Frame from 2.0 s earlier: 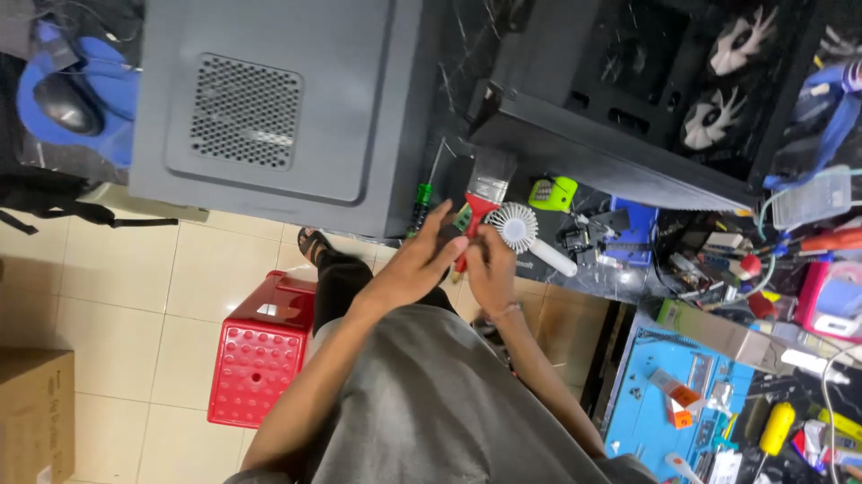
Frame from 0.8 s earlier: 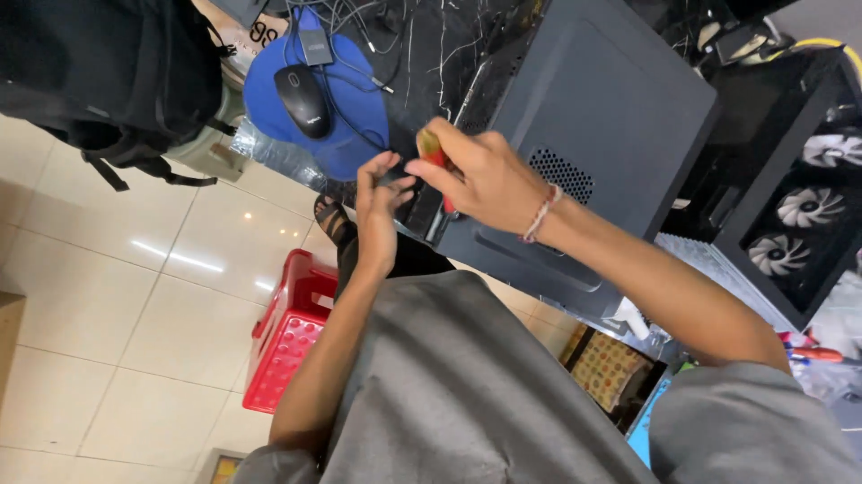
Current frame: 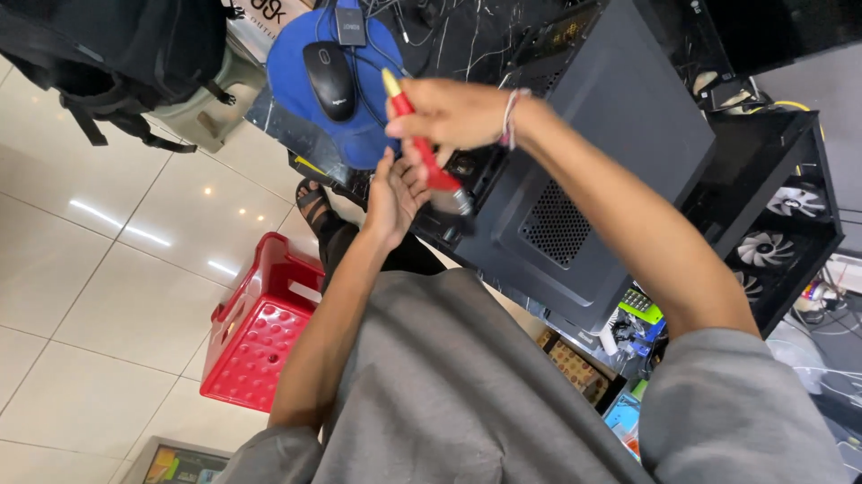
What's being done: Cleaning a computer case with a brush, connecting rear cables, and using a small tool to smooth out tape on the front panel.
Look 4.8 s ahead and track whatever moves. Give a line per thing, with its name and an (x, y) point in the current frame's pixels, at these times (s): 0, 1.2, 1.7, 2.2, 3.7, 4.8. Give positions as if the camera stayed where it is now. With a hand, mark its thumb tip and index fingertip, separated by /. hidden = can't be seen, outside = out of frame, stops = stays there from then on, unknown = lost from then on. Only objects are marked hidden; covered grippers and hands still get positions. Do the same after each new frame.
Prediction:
red-handled paintbrush: (426, 151) (458, 79) (416, 149) (354, 214) (379, 227) (531, 83)
left hand: (388, 149)/(413, 161) (386, 138)/(433, 150) (394, 148)/(434, 160) (366, 194)/(380, 161) (421, 230)/(430, 213) (446, 198)/(464, 182)
right hand: (386, 131)/(406, 141) (422, 65)/(438, 52) (396, 156)/(394, 143) (337, 230)/(320, 195) (335, 222)/(348, 219) (516, 31)/(533, 32)

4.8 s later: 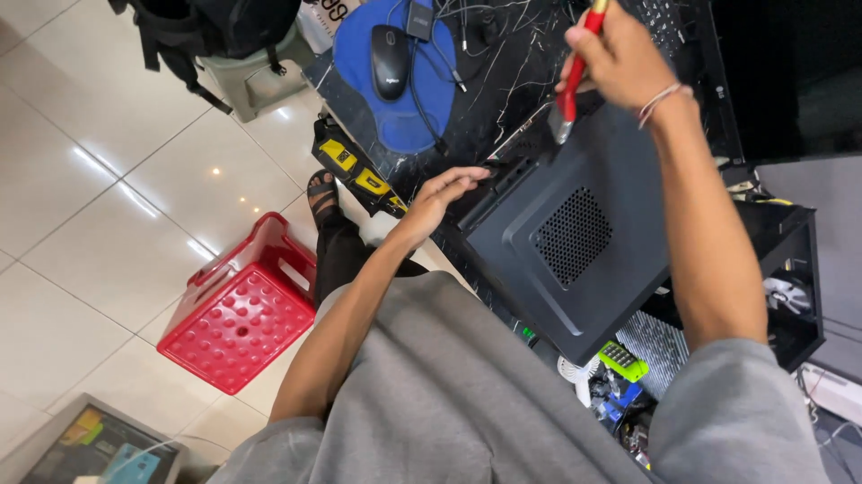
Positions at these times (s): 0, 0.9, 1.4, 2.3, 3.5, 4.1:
red-handled paintbrush: (572, 83) (550, 66) (421, 177) (515, 86) (619, 166) (669, 349)
left hand: (467, 179)/(486, 171) (475, 137)/(489, 138) (412, 137)/(430, 150) (426, 145)/(422, 175) (549, 126)/(568, 118) (668, 267)/(680, 244)
right hand: (570, 31)/(585, 37) (542, 23)/(552, 31) (393, 145)/(408, 139) (501, 52)/(505, 49) (611, 177)/(605, 180) (668, 370)/(651, 370)

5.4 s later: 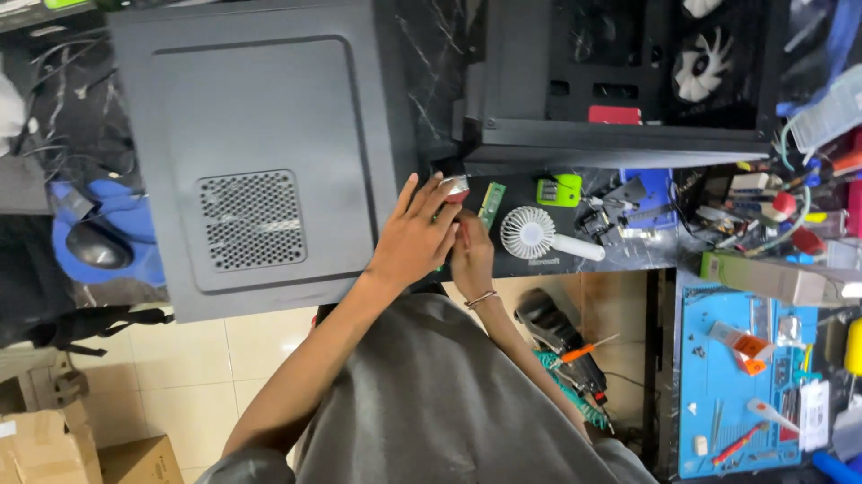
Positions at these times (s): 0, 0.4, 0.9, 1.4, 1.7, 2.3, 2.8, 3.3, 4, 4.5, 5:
dark gray computer case with vented side panel: (263, 155) (294, 159) (309, 177) (302, 171) (287, 127) (293, 105) (265, 165) (340, 144) (283, 158) (288, 180) (339, 164)
left hand: (457, 221)/(458, 205) (264, 182)/(216, 142) (45, 19)/(112, 34) outside/(77, 18) outside outside outside (66, 83)/outside outside outside (2, 38)/(13, 28)
right hand: (458, 225)/(451, 210) (423, 152)/(422, 126) (450, 61)/(445, 62) (441, 43)/(436, 48) (454, 58)/(447, 58) (510, 72)/(498, 59) (419, 309)/(433, 253) (413, 362)/(441, 308) (105, 391)/(147, 350) outside outside

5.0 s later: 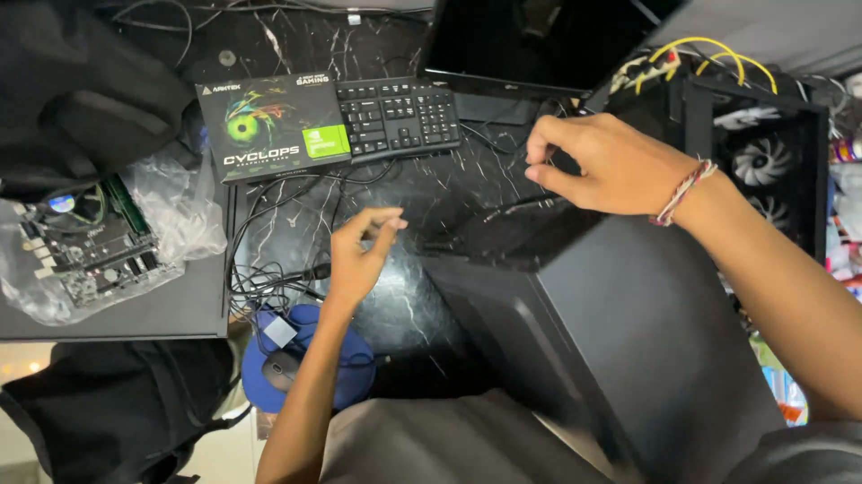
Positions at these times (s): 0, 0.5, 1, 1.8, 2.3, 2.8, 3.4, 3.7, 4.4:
thick black power cable: (263, 249) (263, 249) (263, 249) (326, 212) (369, 287) (343, 255) (344, 194) (357, 185) (378, 180)
left hand: (393, 223)/(401, 213) (416, 215)/(422, 209) (367, 254)/(373, 246) (321, 238)/(308, 227) (286, 231)/(274, 212) (333, 219)/(305, 209) (311, 207)/(307, 205) (328, 211)/(324, 214) (305, 217)/(313, 236)
right hand: (535, 174)/(544, 166) (504, 146)/(505, 155) (493, 161)/(479, 177) (348, 235)/(309, 193) (409, 234)/(411, 233) (355, 231)/(364, 224) (345, 198)/(342, 193) (356, 190)/(372, 186) (421, 154)/(417, 171)

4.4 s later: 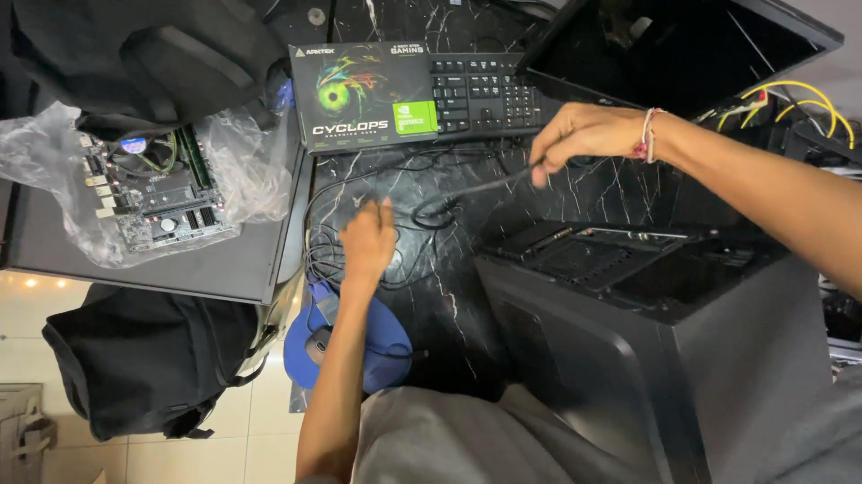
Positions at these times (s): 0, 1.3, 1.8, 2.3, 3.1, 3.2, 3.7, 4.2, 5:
thick black power cable: (485, 186) (561, 76) (623, 137) (667, 166) (689, 166) (690, 165) stops
thin black keyboard USB cable: hidden hidden (471, 197) (471, 197) (471, 197) (471, 197) (448, 222) (427, 246) (423, 254)
left hand: (388, 204)/(388, 224) (544, 178)/(545, 173) (712, 193)/(726, 178) (733, 202)/(740, 202) (767, 220)/(763, 219) (773, 221)/(766, 223) (661, 236)/(654, 219) (416, 278)/(425, 273) (407, 273)/(415, 263)
right hand: (544, 169)/(534, 185) (659, 90)/(634, 97) (855, 187)/(802, 173) (849, 178)/(794, 169) (833, 181)/(784, 166) (829, 181)/(783, 163) (696, 247)/(697, 249) (464, 302)/(451, 292) (420, 261)/(427, 263)

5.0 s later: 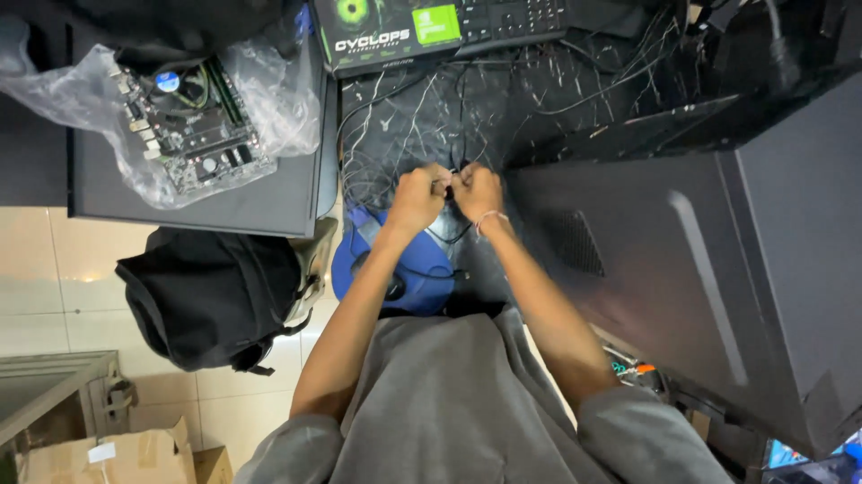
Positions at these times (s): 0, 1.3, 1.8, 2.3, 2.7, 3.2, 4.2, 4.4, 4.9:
thin black keyboard USB cable: (454, 175) (606, 101) (613, 112) (617, 112) (621, 116) (625, 113) hidden hidden hidden
thin black mouse USB cable: (447, 276) (447, 276) (447, 276) (447, 276) (447, 276) (447, 276) (447, 276) (447, 276) (456, 250)
left hand: (442, 185)/(449, 176) (626, 79)/(633, 77) (630, 85)/(638, 88) (637, 89)/(646, 90) (639, 91)/(648, 91) (646, 91)/(653, 94) (520, 213)/(523, 210) (477, 255)/(481, 245) (451, 265)/(452, 252)
right hand: (452, 178)/(460, 181) outside/(769, 3) (703, 43)/(683, 84) (693, 62)/(660, 93) (691, 56)/(656, 89) (695, 54)/(662, 98) (602, 222)/(626, 243) (523, 282)/(542, 295) (475, 272)/(470, 265)

